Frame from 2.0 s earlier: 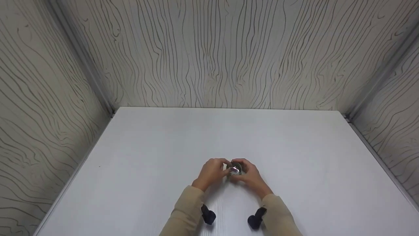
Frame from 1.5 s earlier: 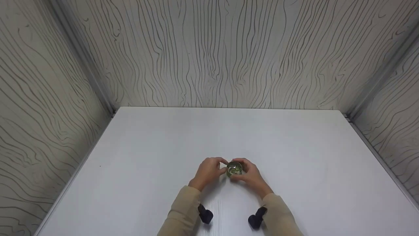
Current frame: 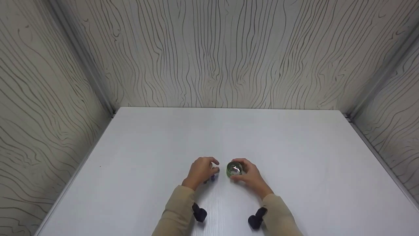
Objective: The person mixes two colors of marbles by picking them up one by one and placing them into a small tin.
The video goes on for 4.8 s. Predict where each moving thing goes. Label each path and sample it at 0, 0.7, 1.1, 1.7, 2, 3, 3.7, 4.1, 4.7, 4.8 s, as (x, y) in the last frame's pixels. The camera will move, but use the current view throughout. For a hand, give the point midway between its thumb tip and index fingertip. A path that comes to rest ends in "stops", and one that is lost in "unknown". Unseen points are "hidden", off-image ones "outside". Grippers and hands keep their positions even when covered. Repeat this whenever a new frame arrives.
blue glass marble: hidden (217, 169) (217, 169) (218, 168) (219, 169) (219, 168) (220, 167) (222, 167) (225, 166) (225, 166)

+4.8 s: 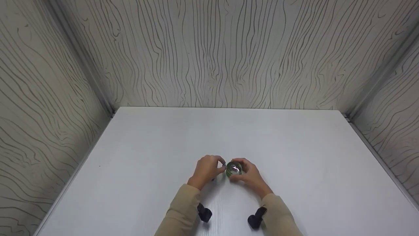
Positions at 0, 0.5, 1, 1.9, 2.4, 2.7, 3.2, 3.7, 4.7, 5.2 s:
blue glass marble: (225, 166) (229, 166) (231, 166) (232, 168) (233, 169) (237, 170) stops
left hand: (230, 171) (233, 171) (235, 171) (237, 173) (237, 174) (236, 174) (235, 173) (231, 168) (220, 164) (218, 170)

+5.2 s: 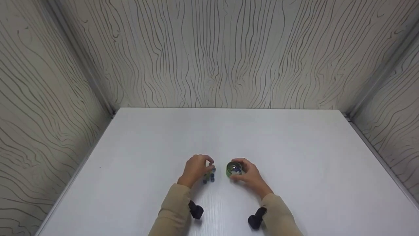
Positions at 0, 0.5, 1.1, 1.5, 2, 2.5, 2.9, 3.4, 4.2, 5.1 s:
blue glass marble: (213, 170) (214, 169) (214, 168) (214, 168) (216, 168) (216, 168) (216, 168) (217, 167) (219, 166) (222, 165)
left hand: (218, 170) (219, 173) (219, 174) (219, 174) (221, 174) (221, 174) (221, 174) (223, 173) (224, 171) (227, 171)

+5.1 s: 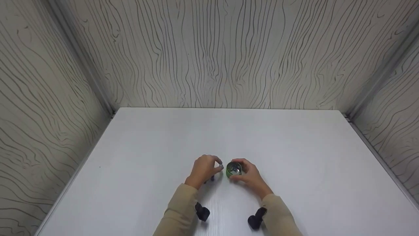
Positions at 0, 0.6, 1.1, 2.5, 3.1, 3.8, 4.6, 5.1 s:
blue glass marble: (222, 165) (225, 166) (226, 166) (232, 168) hidden hidden hidden hidden
left hand: (227, 171) (230, 172) (231, 171) (236, 175) (235, 175) (231, 170) (223, 169) (218, 167)

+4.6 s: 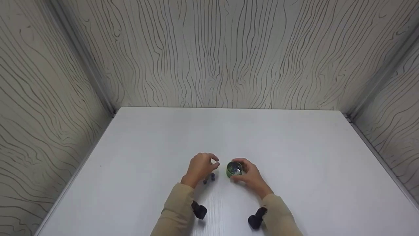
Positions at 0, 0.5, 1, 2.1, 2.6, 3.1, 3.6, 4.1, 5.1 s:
blue glass marble: hidden hidden hidden hidden hidden hidden (210, 162) (213, 161) (219, 159)

